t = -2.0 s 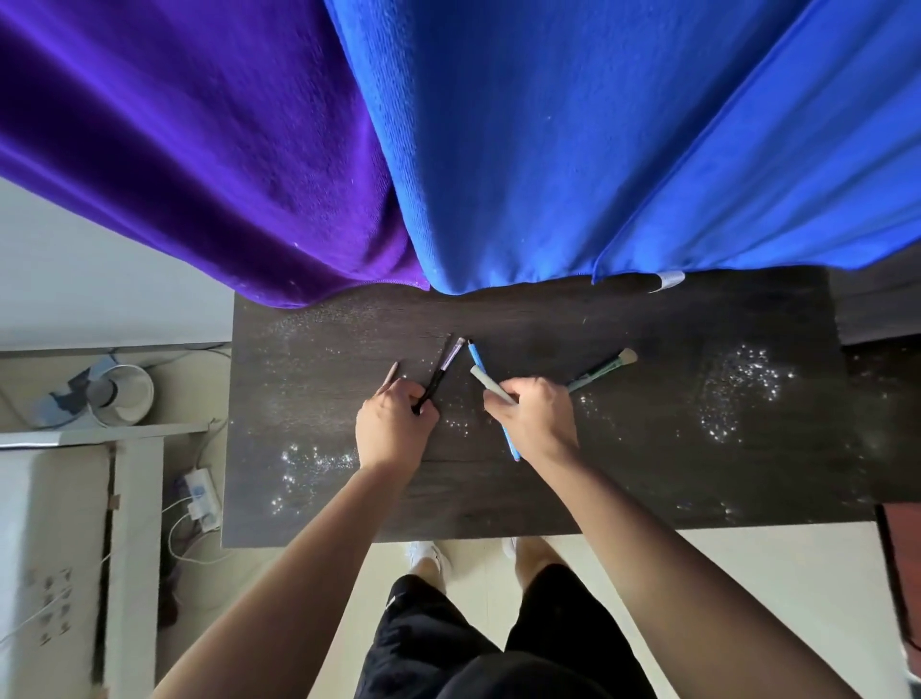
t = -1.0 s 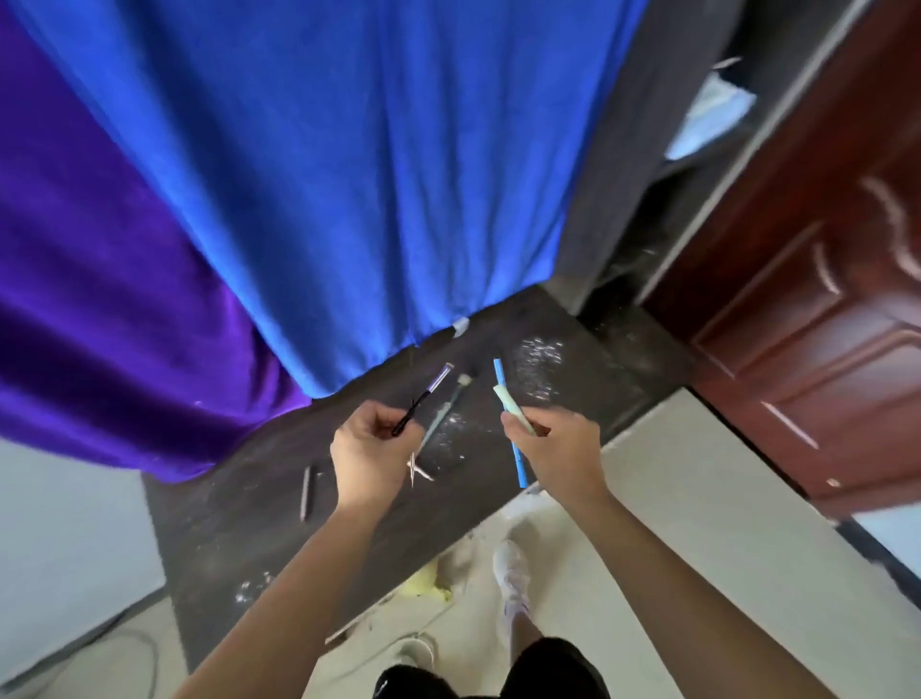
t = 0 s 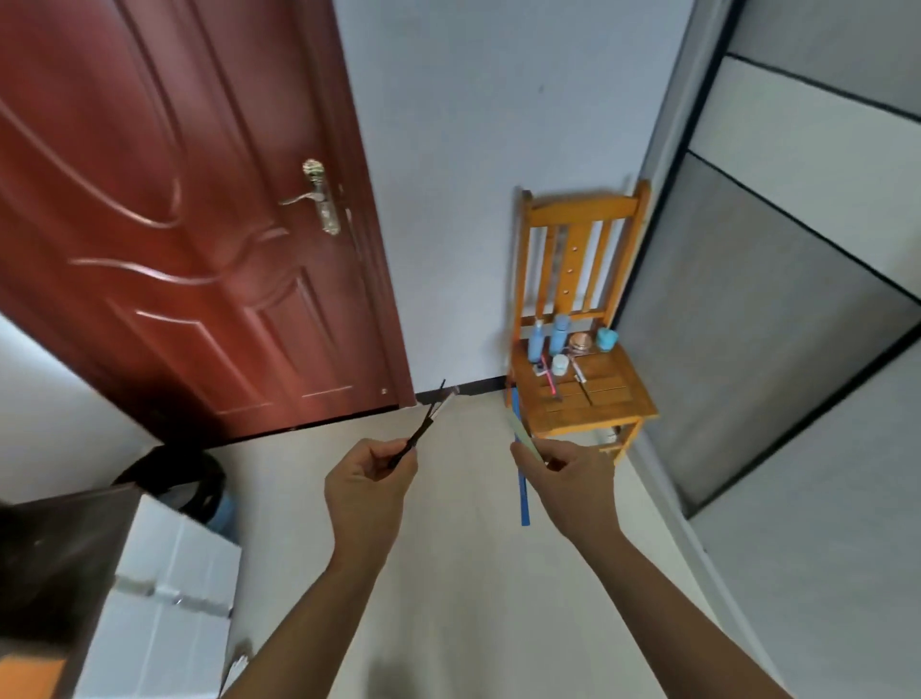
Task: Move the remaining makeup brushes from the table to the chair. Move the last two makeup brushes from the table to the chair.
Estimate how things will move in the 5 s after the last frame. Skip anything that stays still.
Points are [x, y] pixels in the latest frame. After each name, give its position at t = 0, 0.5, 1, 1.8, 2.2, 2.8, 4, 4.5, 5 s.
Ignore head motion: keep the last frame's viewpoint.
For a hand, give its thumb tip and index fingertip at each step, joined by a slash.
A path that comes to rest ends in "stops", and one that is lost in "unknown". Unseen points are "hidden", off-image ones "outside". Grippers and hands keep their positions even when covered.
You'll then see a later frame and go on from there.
black makeup brushes: [422, 428] [534, 274] [586, 267] [586, 359] [594, 360] [594, 360] hidden hidden hidden
blue and pale green makeup brushes: [521, 444] [599, 278] [632, 269] [611, 360] stops
left hand: [414, 459]/[411, 449] [527, 290]/[524, 285] [582, 276]/[579, 274] [588, 366]/[585, 366] [584, 356]/[587, 363] [546, 241]/[524, 234] outside unknown
right hand: [515, 444]/[515, 452] [596, 289]/[595, 290] [626, 279]/[625, 283] [606, 364]/[609, 373] [614, 361]/[612, 366] [612, 236]/[617, 217] outside outside outside

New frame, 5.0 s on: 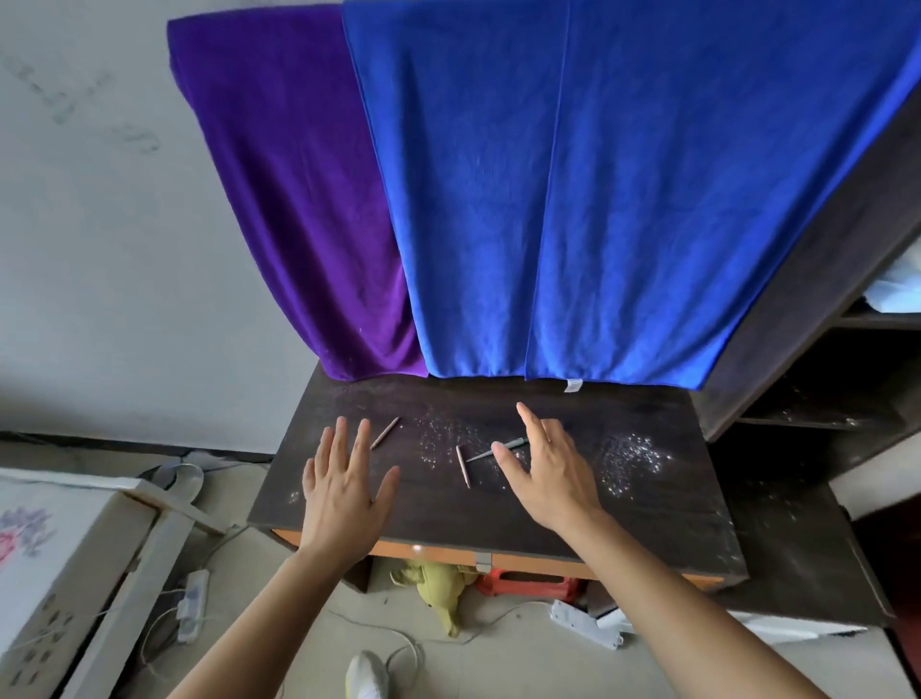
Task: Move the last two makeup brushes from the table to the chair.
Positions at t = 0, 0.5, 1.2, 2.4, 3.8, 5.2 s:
dark green makeup brush: [494, 451] [494, 451] [476, 417] [621, 433] hidden hidden
small brown makeup brush: [384, 432] [384, 432] [401, 432] [496, 377] hidden hidden
left hand: [393, 465]/[359, 417] [386, 444]/[379, 407] [390, 443]/[393, 435] [487, 397]/[495, 383] unknown
right hand: [499, 444]/[524, 403] [450, 444]/[503, 426] [477, 439]/[488, 441] [595, 478]/[583, 499] unknown

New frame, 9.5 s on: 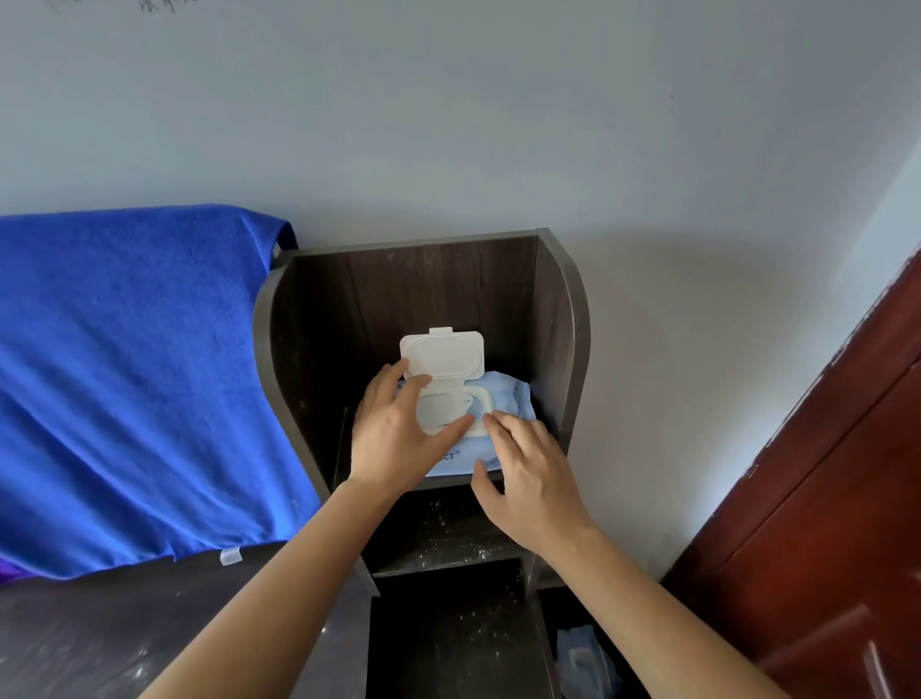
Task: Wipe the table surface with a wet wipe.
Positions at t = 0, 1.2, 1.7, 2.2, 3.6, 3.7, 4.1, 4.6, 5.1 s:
white wet wipe: hidden hidden hidden hidden [443, 407] [443, 407] [444, 407] [448, 377] [448, 524]
left hand: [463, 420]/[425, 388] [390, 434]/[418, 389] [416, 419]/[412, 382] [413, 418]/[410, 386] [409, 419]/[403, 380] [409, 419]/[403, 380] [409, 418]/[404, 381] [408, 416]/[399, 382] [379, 496]/[364, 461]
right hand: [478, 464]/[490, 420] [465, 430]/[470, 400] [458, 406]/[453, 400] [445, 404]/[450, 401] [443, 413]/[453, 402] [440, 427]/[453, 395] [445, 406]/[451, 403] [465, 349]/[459, 346] [434, 452]/[432, 457]

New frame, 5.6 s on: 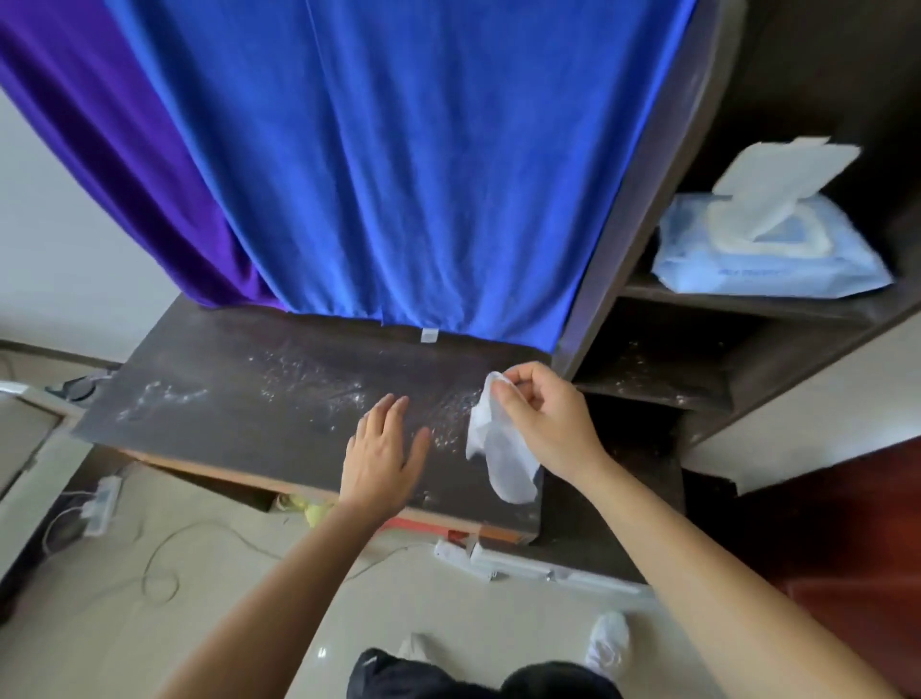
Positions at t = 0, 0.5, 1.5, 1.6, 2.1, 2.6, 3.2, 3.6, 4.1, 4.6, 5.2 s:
white wet wipe: [502, 437] [484, 482] [457, 439] [474, 465] [477, 455] [500, 444] [486, 385] [476, 413] [456, 441] [386, 432] [438, 432]
left hand: [424, 431]/[401, 401] [414, 457]/[398, 433] [409, 451]/[392, 421] [409, 448]/[391, 421] [410, 448]/[391, 420] [411, 450]/[393, 419] [408, 452]/[391, 420] [408, 450]/[391, 420] [408, 445]/[387, 423] [316, 418]/[287, 398] [322, 424]/[298, 401]
right hand: [497, 384]/[500, 390] [527, 448]/[532, 450] [446, 466]/[450, 433] [467, 485]/[471, 450] [465, 473]/[479, 439] [485, 454]/[513, 424] [473, 389]/[494, 362] [464, 426]/[478, 393] [440, 458]/[447, 426] [369, 448]/[383, 410] [425, 444]/[444, 413]

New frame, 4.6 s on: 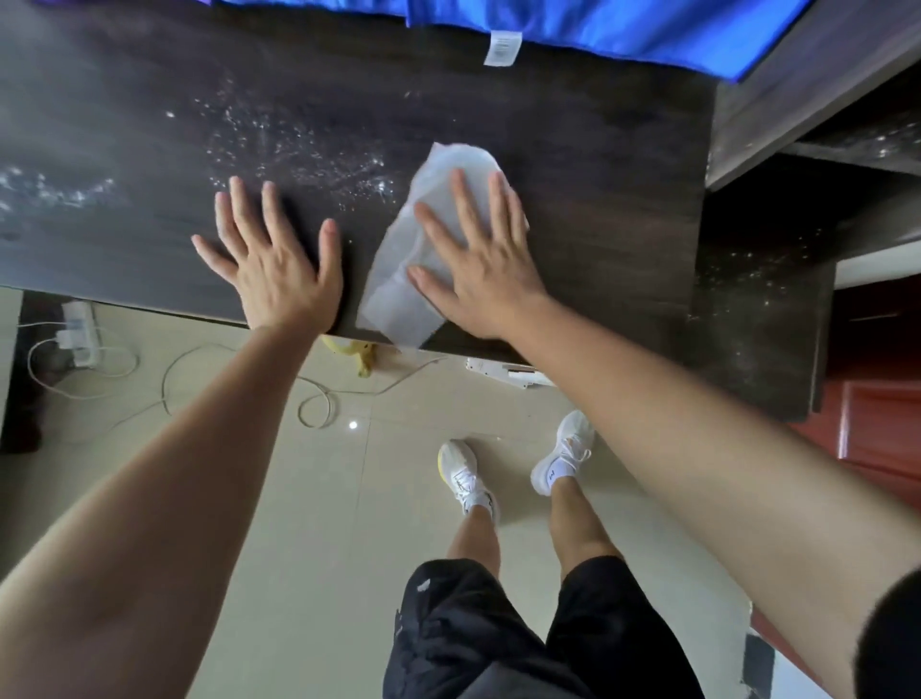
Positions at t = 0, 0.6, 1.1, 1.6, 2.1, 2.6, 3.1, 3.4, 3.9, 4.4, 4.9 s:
white wet wipe: [439, 241] [522, 237] [424, 146] [633, 253] [406, 291] [448, 187] [324, 229] [396, 104] [395, 120] [368, 202] [358, 273]
left hand: [321, 221]/[260, 187] [332, 231]/[280, 192] [307, 230]/[275, 197] [313, 231]/[280, 200] [264, 222]/[242, 182] [178, 201]/[161, 163] [172, 198]/[144, 155] [184, 204]/[152, 159] [195, 211]/[164, 159] [200, 211]/[167, 156] [144, 211]/[136, 153]
right hand: [417, 269]/[429, 202] [506, 259]/[527, 204] [408, 184]/[411, 125] [608, 278]/[628, 214] [370, 323]/[396, 265] [391, 199]/[446, 160] [281, 265]/[304, 208] [337, 100]/[387, 55] [342, 135]/[375, 83] [324, 229]/[344, 170] [290, 283]/[359, 247]

